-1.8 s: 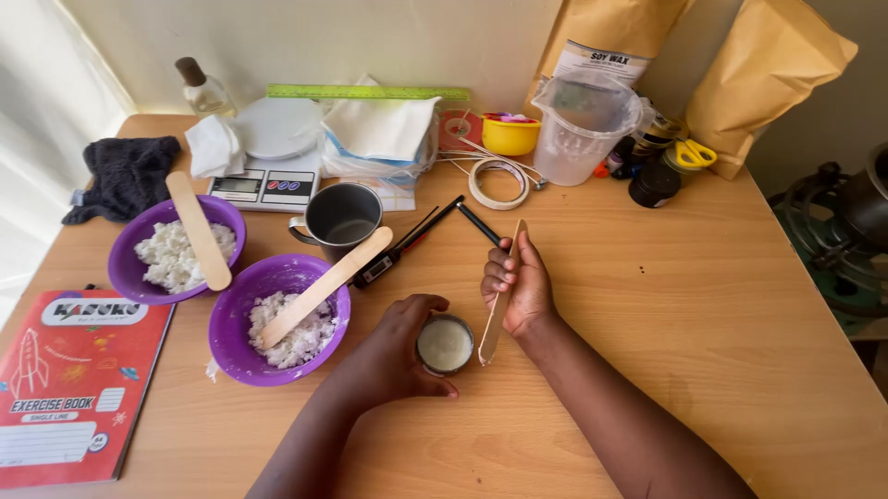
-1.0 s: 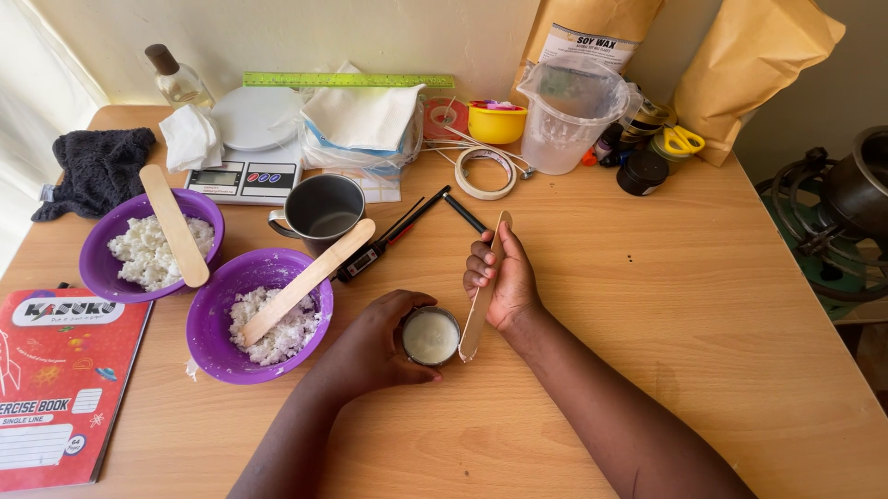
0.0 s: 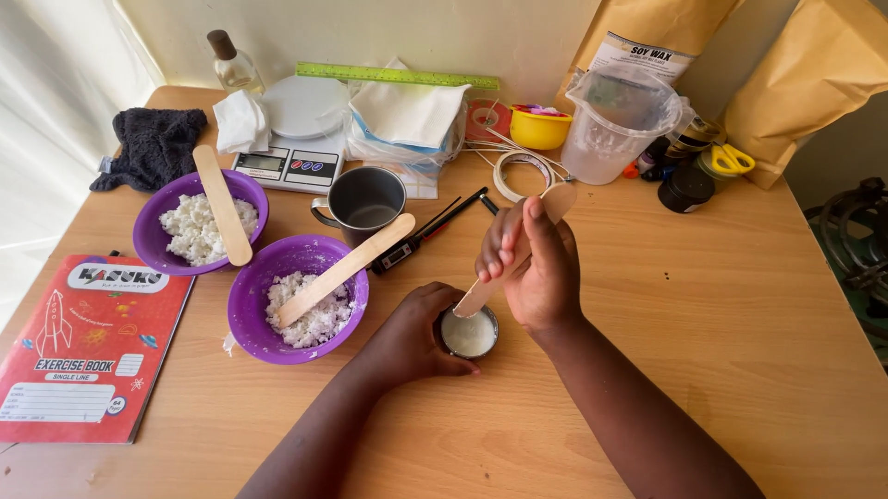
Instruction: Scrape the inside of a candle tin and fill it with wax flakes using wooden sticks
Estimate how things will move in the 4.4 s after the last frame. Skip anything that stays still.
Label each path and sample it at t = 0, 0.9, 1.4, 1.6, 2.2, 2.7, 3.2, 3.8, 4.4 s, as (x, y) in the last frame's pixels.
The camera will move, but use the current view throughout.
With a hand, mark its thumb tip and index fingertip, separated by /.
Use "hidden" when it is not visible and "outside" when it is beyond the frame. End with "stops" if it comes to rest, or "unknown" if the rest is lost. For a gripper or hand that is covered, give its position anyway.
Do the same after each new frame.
wide wooden craft stick: (513, 252) (510, 276) (513, 271) (513, 270) (511, 265) (505, 263) (500, 287) (509, 280) (512, 268)
left hand: (473, 376)/(472, 303) (472, 365)/(468, 300) (474, 366)/(469, 298) (471, 364)/(469, 300) (470, 364)/(469, 300) (461, 369)/(473, 295) (475, 361)/(451, 298) (471, 359)/(461, 296) (458, 359)/(466, 302)
right hand: (538, 197)/(506, 244) (508, 244)/(508, 285) (518, 230)/(515, 274) (520, 226)/(516, 271) (527, 213)/(526, 258) (506, 213)/(514, 257) (495, 253)/(487, 296) (511, 243)/(503, 281) (523, 218)/(520, 262)

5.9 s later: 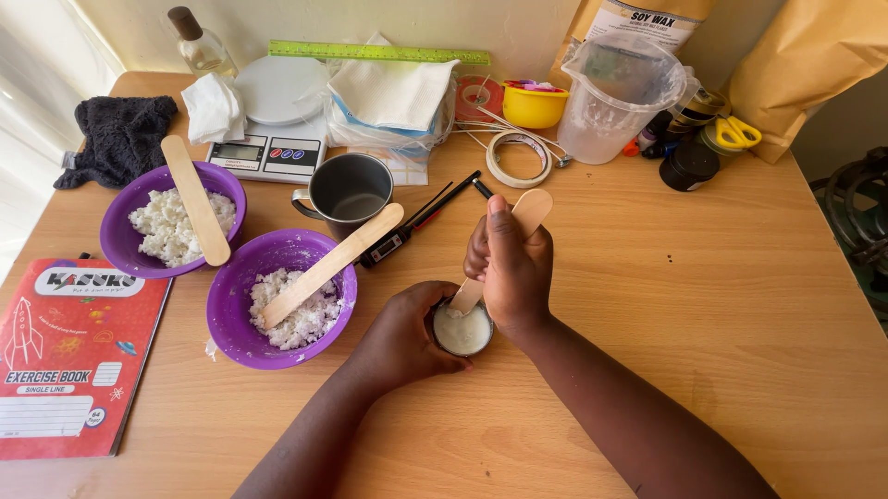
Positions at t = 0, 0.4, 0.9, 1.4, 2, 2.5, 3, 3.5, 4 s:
right hand: (496, 202)/(492, 250) (488, 194)/(487, 242) (495, 195)/(492, 245) (495, 192)/(494, 240) (501, 192)/(498, 241) (505, 181)/(502, 230) (513, 188)/(508, 239) (505, 182)/(500, 228) (514, 193)/(504, 241)

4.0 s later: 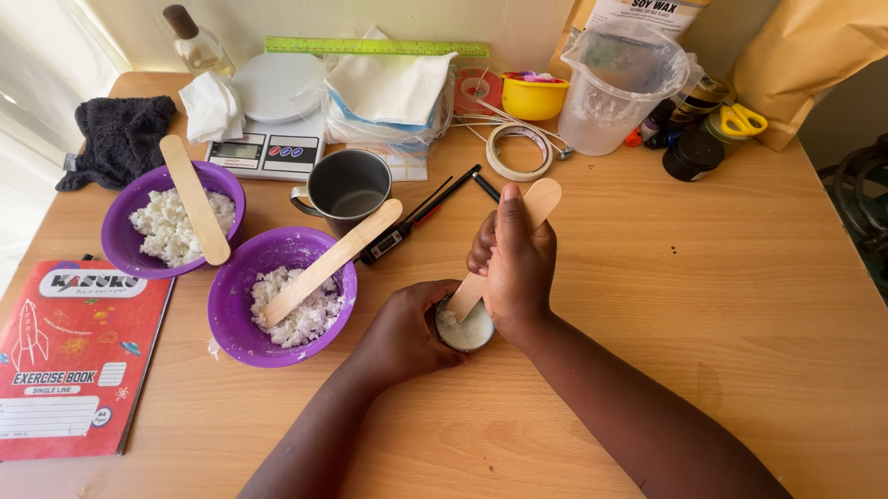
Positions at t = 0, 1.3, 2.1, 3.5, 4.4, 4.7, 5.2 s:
wide wooden craft stick: (501, 254) (509, 251) (506, 247) (506, 254) (469, 288) (482, 279) (499, 245)
left hand: (454, 356)/(463, 292) (452, 360)/(455, 263) (462, 349)/(456, 288) (452, 345)/(452, 287) (473, 344)/(452, 287) (471, 344)/(455, 284) (461, 346)/(454, 281)
right hand: (510, 187)/(501, 236) (514, 192)/(502, 243) (520, 187)/(507, 238) (522, 205)/(504, 251) (454, 269)/(455, 308) (475, 246)/(466, 286) (512, 188)/(505, 237)

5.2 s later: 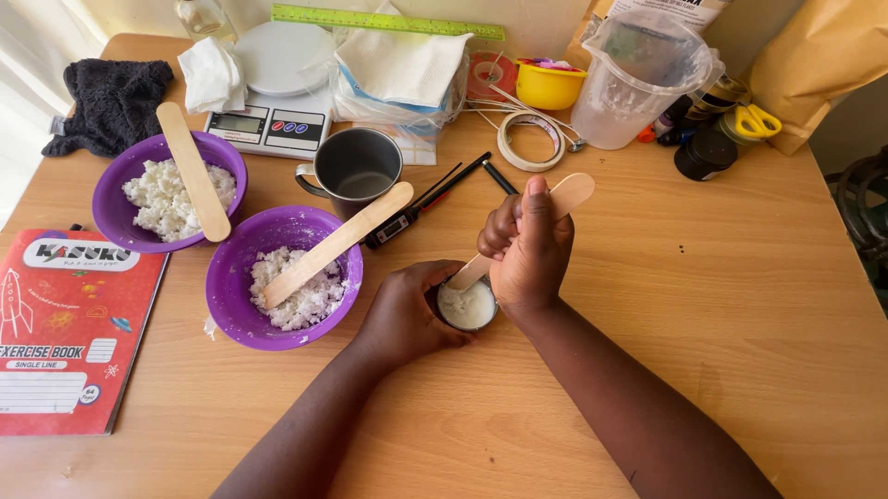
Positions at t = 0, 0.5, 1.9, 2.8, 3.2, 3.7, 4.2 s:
wide wooden craft stick: (519, 234) (490, 238) (494, 235) (503, 273) (511, 254) (504, 238) (486, 226)
left hand: (470, 336)/(465, 270) (465, 356)/(475, 291) (470, 352)/(476, 286) (462, 338)/(458, 276) (462, 339)/(465, 273) (456, 339)/(464, 274) (463, 343)/(470, 279)
right hand: (537, 176)/(525, 226) (491, 184)/(499, 237) (497, 175)/(502, 226) (488, 245)/(479, 287) (516, 212)/(505, 257) (520, 181)/(515, 229) (481, 181)/(497, 228)

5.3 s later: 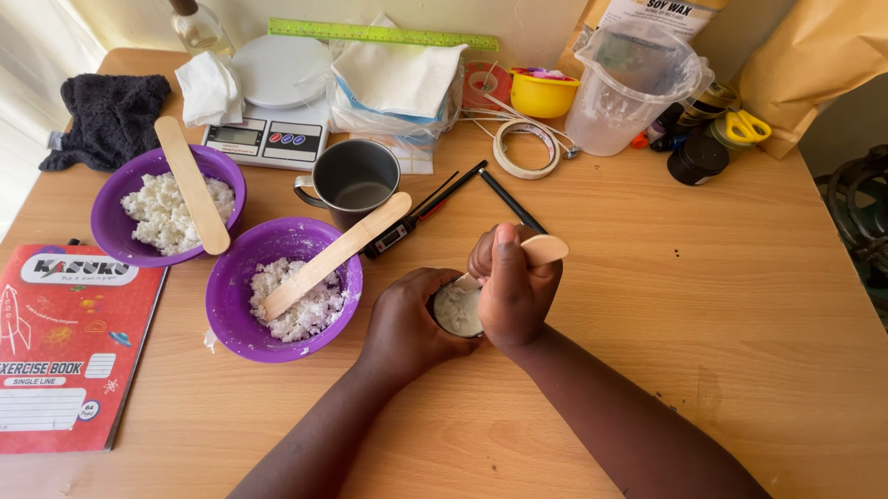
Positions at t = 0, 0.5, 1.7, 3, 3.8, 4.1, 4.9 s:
wide wooden craft stick: (508, 266) (510, 247) (485, 235) (501, 252) (513, 253) stops
left hand: (477, 337)/(463, 281) (469, 340)/(462, 277) (470, 352)/(467, 286) (468, 359)/(476, 287) stops
right hand: (503, 228)/(492, 271) (512, 202)/(510, 248) (471, 175)/(473, 219) (506, 179)/(495, 217) (531, 182)/(513, 227) (508, 213)/(492, 259) (533, 187)/(514, 232)

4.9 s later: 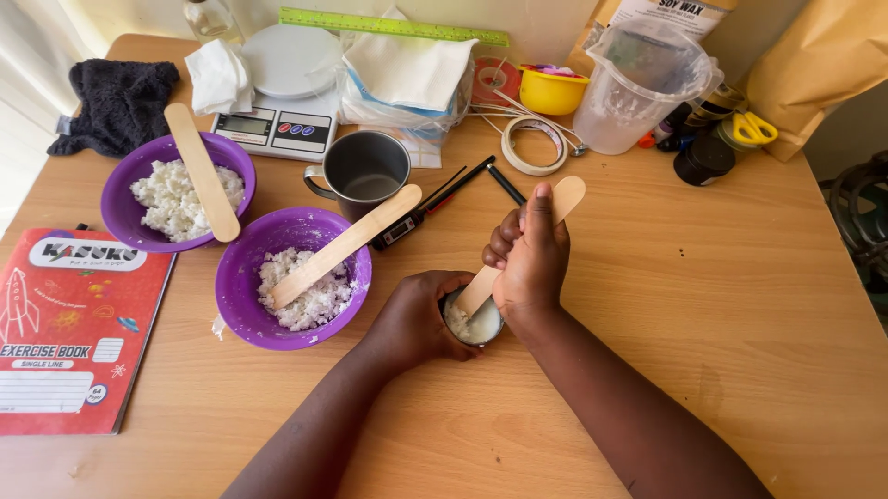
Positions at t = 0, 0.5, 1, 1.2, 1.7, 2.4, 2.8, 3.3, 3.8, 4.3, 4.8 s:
small round metal candle tin: (472, 316) (472, 313) (472, 314) (473, 313) (472, 313) (473, 312) (476, 307) (297, 232) (250, 242) (251, 245) (264, 240)
wide wooden craft stick: (518, 251) (521, 259) (529, 250) (531, 249) (529, 254) (507, 251) (528, 248) (400, 266) (334, 284) (346, 272) (360, 255)
left hand: (479, 356)/(481, 284) (479, 355)/(480, 281) (480, 355)/(482, 279) (480, 353)/(482, 279) (474, 352)/(477, 277) (476, 351)/(475, 286) (486, 338)/(484, 271) (316, 246)/(266, 174) (249, 233)/(235, 203) (271, 235)/(289, 216) (268, 233)/(281, 216)
right hand: (544, 183)/(525, 227) (536, 217)/(516, 258) (550, 205)/(527, 249) (553, 203)/(531, 246) (548, 209)/(523, 249) (499, 212)/(496, 257) (503, 214)/(515, 262) (386, 270)/(377, 250) (316, 290)/(317, 268) (310, 266)/(315, 259) (342, 240)/(336, 249)

